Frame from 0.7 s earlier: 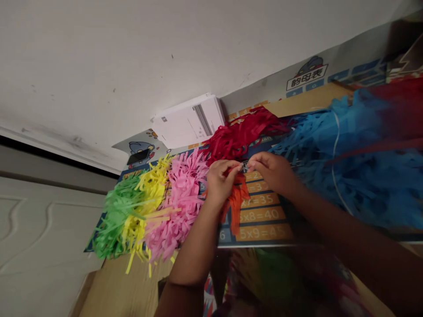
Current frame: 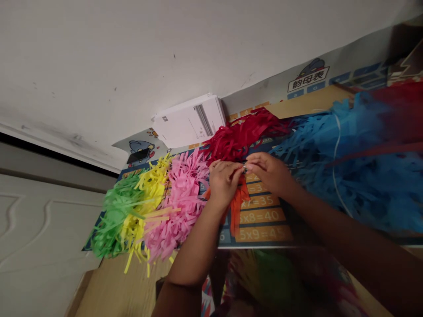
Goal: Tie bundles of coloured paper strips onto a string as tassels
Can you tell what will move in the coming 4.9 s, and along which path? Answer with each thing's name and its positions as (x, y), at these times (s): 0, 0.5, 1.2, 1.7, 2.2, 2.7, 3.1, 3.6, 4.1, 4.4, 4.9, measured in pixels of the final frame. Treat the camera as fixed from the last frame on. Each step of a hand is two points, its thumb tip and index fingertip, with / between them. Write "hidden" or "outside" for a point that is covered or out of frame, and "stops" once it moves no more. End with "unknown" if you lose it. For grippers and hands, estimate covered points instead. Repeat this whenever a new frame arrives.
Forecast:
right hand: (248, 165)/(247, 164) (246, 168)/(245, 167) (247, 171)/(246, 161) (249, 171)/(260, 182) (245, 194)/(259, 202) (250, 190)/(264, 199) (246, 192)/(258, 201) (249, 192)/(258, 201) (248, 167)/(248, 168) (249, 167)/(249, 167) (250, 166)/(251, 166)

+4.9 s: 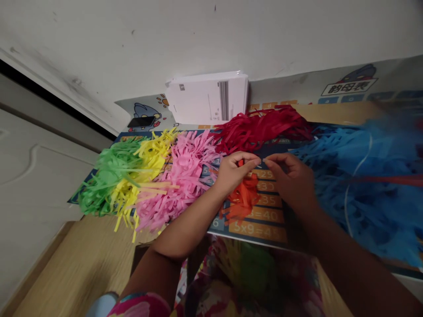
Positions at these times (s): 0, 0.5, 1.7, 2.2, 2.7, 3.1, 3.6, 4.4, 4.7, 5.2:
orange paper tassel: (245, 194) (244, 195) (247, 197) (247, 197) (251, 197) (257, 198) (261, 193) (262, 192) (261, 193) (261, 188)
left hand: (262, 160)/(259, 160) (262, 162)/(259, 162) (263, 161)/(259, 164) (262, 159)/(258, 162) (261, 157)/(254, 162) (268, 163)/(259, 168) (257, 155)/(251, 157) (263, 162)/(259, 159) (263, 162)/(260, 159) (259, 159)/(255, 155)
right hand: (267, 161)/(266, 161) (265, 162)/(264, 164) (265, 164)/(261, 162) (281, 156)/(278, 154) (250, 170)/(249, 171) (253, 170)/(252, 173) (262, 162)/(267, 163) (260, 166)/(261, 166) (256, 169)/(265, 163) (261, 164)/(262, 166)

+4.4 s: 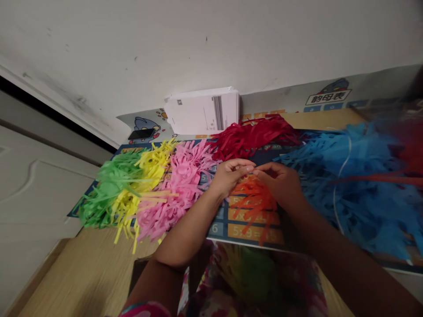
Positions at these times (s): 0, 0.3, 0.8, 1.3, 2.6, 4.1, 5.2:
orange paper tassel: (256, 195) (255, 196) (256, 192) (257, 193) (263, 188) (250, 206) (247, 204)
left hand: (255, 167)/(252, 165) (255, 167)/(253, 165) (251, 164)/(248, 161) (255, 166)/(252, 164) (255, 160)/(251, 159) (261, 178)/(262, 172) (246, 176)/(240, 177)
right hand: (253, 171)/(255, 171) (250, 174)/(258, 168) (254, 170)/(256, 171) (257, 168)/(257, 171) (255, 164)/(254, 164) (258, 180)/(252, 178) (316, 135)/(310, 137)

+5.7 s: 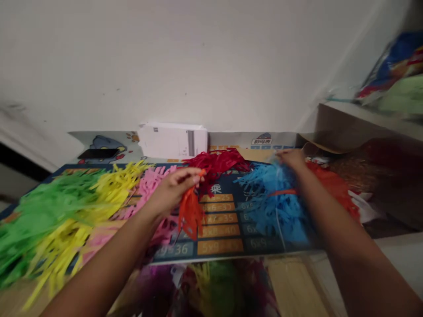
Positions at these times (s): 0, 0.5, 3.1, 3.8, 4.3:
orange paper tassel: (191, 210) (172, 186) (196, 275) (218, 279) (218, 279)
white string: (276, 194) (281, 225) (316, 195) stops
left hand: (207, 177)/(206, 173) (158, 150)/(161, 148) (242, 311)/(239, 307) (216, 174)/(213, 170) (221, 165)/(218, 159)
right hand: (278, 152)/(281, 154) (251, 176)/(250, 177) (245, 169)/(244, 169) (247, 156)/(245, 154) (229, 158)/(230, 159)

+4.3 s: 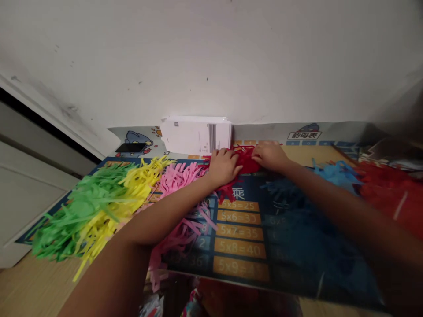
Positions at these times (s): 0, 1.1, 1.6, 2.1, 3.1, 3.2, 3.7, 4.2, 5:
dark red fringed paper sheet: (245, 161) (214, 194) (260, 218) (271, 224) (251, 242) (249, 241) (249, 239) (256, 237) (250, 236)
left hand: (243, 165)/(239, 157) (200, 143)/(206, 147) (242, 246)/(245, 240) (269, 244)/(273, 239) (232, 262)/(242, 254) (228, 249)/(234, 240) (233, 233)/(232, 231) (243, 236)/(243, 232) (237, 246)/(242, 233)
right hand: (253, 156)/(254, 156) (218, 245)/(204, 204) (259, 229)/(264, 233) (278, 257)/(266, 239) (269, 260)/(261, 256) (268, 245)/(264, 242) (260, 229)/(263, 233) (263, 227)/(270, 226) (266, 249)/(261, 241)

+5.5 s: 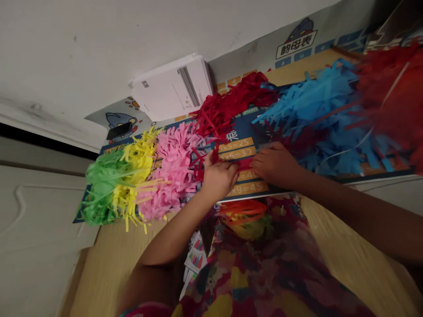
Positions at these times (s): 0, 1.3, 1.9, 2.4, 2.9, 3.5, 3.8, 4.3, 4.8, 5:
dark red fringed paper sheet: (245, 164) (245, 165) (243, 163) (245, 164) (244, 165) (243, 164) (245, 166) (245, 160) (255, 206) (252, 220)
left hand: (238, 172)/(239, 169) (238, 169)/(238, 169) (234, 169)/(236, 169) (229, 166)/(228, 169) (236, 168)/(239, 167) (235, 166)/(235, 166) (229, 165)/(228, 167) (241, 165)/(240, 167) (242, 206)/(252, 204) (243, 210)/(247, 208)
right hand: (254, 168)/(254, 170) (254, 162)/(256, 165) (256, 162)/(253, 165) (260, 158)/(265, 161) (255, 160)/(254, 164) (253, 160)/(254, 164) (256, 158)/(261, 159) (248, 160)/(253, 167) (250, 205)/(257, 208) (247, 215)/(252, 212)

